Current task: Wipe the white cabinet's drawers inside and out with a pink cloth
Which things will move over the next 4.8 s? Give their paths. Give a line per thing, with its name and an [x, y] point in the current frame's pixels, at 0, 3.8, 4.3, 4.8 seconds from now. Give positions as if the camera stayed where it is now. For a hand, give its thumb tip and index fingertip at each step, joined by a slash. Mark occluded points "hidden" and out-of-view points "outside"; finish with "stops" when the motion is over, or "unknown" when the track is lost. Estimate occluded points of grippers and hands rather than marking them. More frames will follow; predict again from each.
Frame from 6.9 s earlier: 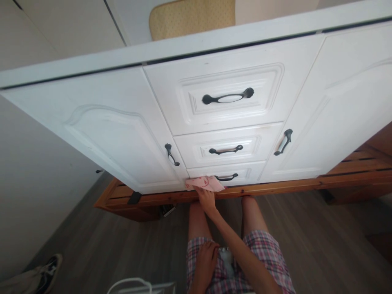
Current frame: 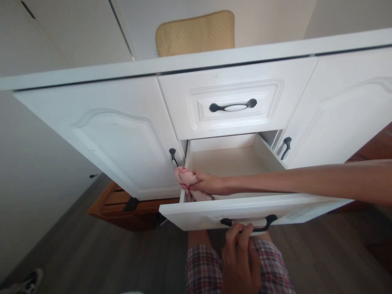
pink cloth: [192, 183] [331, 239] [291, 217] [261, 143]
white drawer with black handle: [249, 218] [234, 178] [228, 156] [228, 156]
left hand: [243, 246]/[248, 228] [230, 191]/[236, 181] [226, 169]/[228, 156] unknown
right hand: [188, 190]/[187, 183] [347, 228]/[355, 229] [300, 213]/[297, 211] [263, 147]/[269, 135]

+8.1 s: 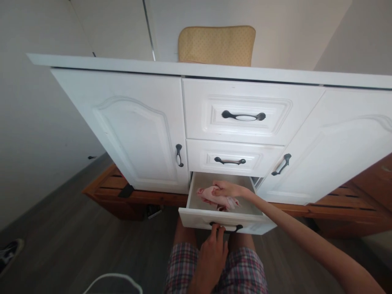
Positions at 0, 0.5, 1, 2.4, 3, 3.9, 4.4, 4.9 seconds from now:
pink cloth: [216, 197] [211, 198] [208, 199] [236, 187] [212, 217] [239, 192] [251, 181] hidden
white drawer with black handle: [226, 223] [227, 234] stops
left hand: [222, 243]/[225, 228] [224, 263]/[226, 242] [220, 264]/[226, 246] [220, 253]/[225, 245] [218, 255]/[224, 244] [218, 258]/[223, 244] [218, 252]/[224, 245] [219, 250]/[224, 243]

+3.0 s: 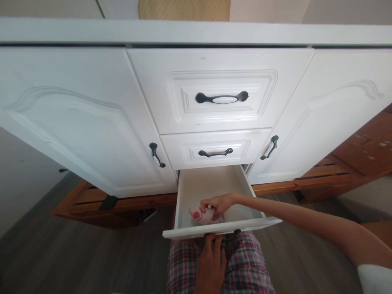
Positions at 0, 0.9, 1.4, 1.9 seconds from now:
pink cloth: [204, 215] [230, 182] [240, 168] hidden

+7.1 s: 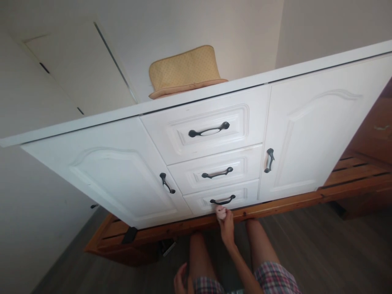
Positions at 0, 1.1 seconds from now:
pink cloth: [221, 212] outside
white drawer with black handle: [217, 172] [223, 193]
left hand: [188, 266]/[188, 263] [226, 204]/[227, 202]
right hand: [221, 215]/[223, 210] outside

